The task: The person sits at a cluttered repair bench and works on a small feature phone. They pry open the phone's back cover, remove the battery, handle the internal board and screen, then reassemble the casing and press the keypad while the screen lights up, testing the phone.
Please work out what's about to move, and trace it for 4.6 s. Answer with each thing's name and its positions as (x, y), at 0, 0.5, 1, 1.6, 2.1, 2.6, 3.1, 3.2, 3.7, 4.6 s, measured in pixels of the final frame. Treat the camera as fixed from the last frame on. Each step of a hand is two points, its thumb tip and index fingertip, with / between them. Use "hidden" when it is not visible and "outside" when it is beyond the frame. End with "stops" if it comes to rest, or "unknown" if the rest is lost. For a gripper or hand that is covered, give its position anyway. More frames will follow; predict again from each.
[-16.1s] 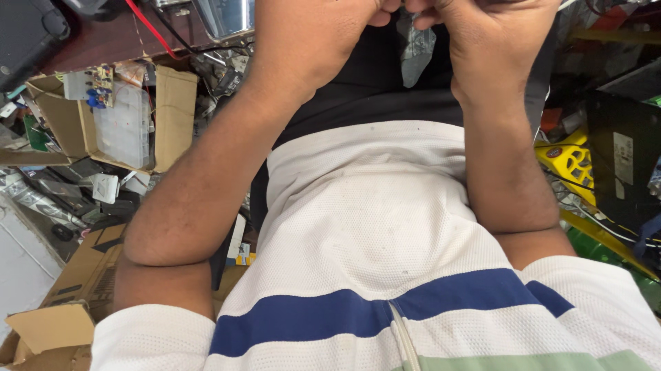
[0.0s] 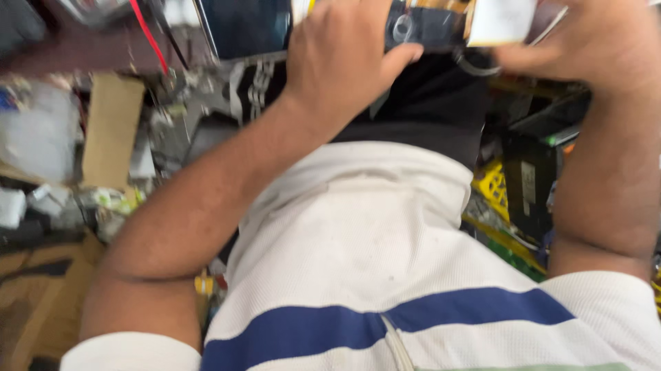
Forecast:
opened black feature phone: (454, 23) (399, 41) (395, 15) (372, 18) (369, 16) (370, 22) (373, 21) (373, 24) (405, 22) (395, 30)
left hand: (413, 56)/(378, 19) (376, 57)/outside (373, 48)/outside (375, 45)/outside (376, 46)/outside (375, 47)/outside (377, 48)/outside (380, 47)/outside (382, 61)/outside (386, 64)/outside

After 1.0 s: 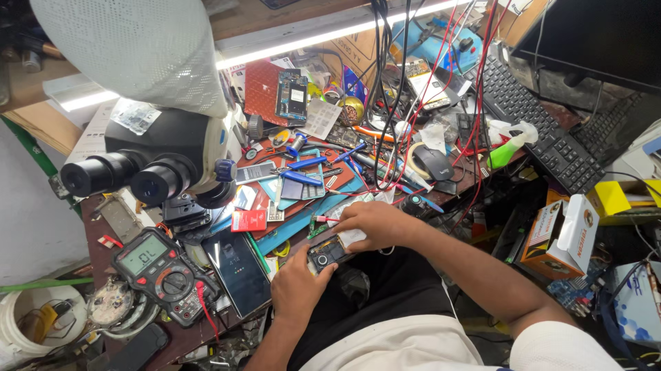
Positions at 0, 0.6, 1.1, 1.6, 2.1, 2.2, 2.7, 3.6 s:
opened black feature phone: (336, 247) (323, 255) (321, 255) (323, 257) (324, 256) (324, 257) (336, 248) (335, 254)
right hand: (351, 253)/(336, 233) (320, 252)/(320, 246) (320, 250)/(321, 244) (320, 251)/(320, 244) (323, 248)/(323, 242) (325, 248)/(324, 241) (332, 244)/(331, 239) (335, 245)/(332, 243)

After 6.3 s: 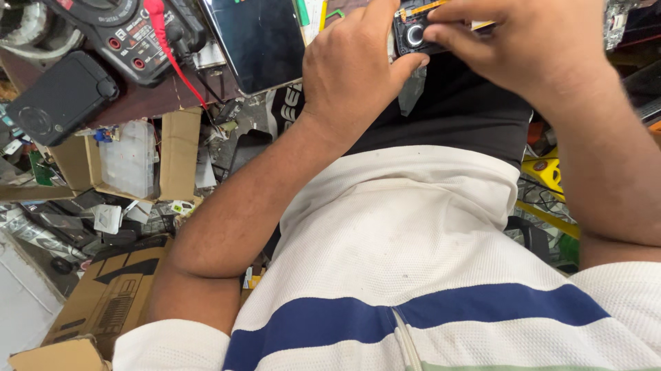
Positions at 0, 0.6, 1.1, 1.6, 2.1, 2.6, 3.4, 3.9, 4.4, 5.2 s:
opened black feature phone: (429, 27) (420, 31) (466, 13) (447, 19) (426, 2) (427, 3) (454, 8) (437, 19) (454, 3) (454, 75)
left hand: (422, 61)/(394, 7) (423, 65)/(397, 5) (423, 60)/outside (408, 61)/(400, 12) (398, 45)/outside (399, 46)/(383, 3) (409, 60)/outside (421, 62)/outside (422, 57)/outside (419, 124)/(407, 70)
right hand: (433, 28)/(443, 9) (429, 36)/(436, 23) (492, 38)/outside (481, 37)/outside (458, 29)/outside (461, 28)/outside (490, 29)/outside (450, 36)/outside unknown

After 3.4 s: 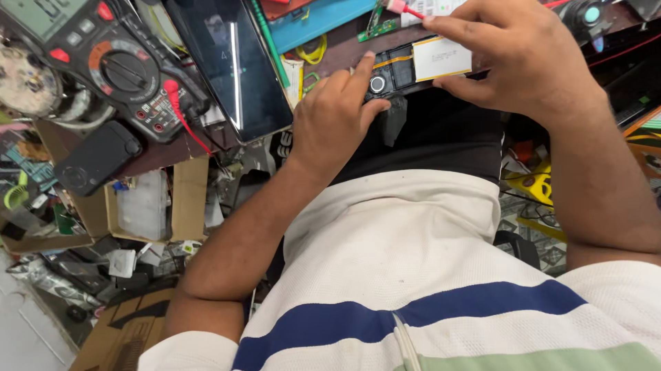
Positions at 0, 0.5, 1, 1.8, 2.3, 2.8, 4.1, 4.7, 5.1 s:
opened black feature phone: (415, 67) (401, 78) (415, 63) (425, 119) (391, 192) (395, 199) (406, 200) (401, 190) (400, 193)
left hand: (385, 109)/(372, 54) (396, 110)/(371, 45) (395, 105)/(370, 44) (399, 162)/(381, 120) (379, 191)/(378, 165) (387, 197)/(384, 187) (398, 214)/(384, 218) (386, 192)/(385, 178) (389, 199)/(381, 189)
right hand: (447, 82)/(433, 27) (414, 90)/(367, 45) unknown

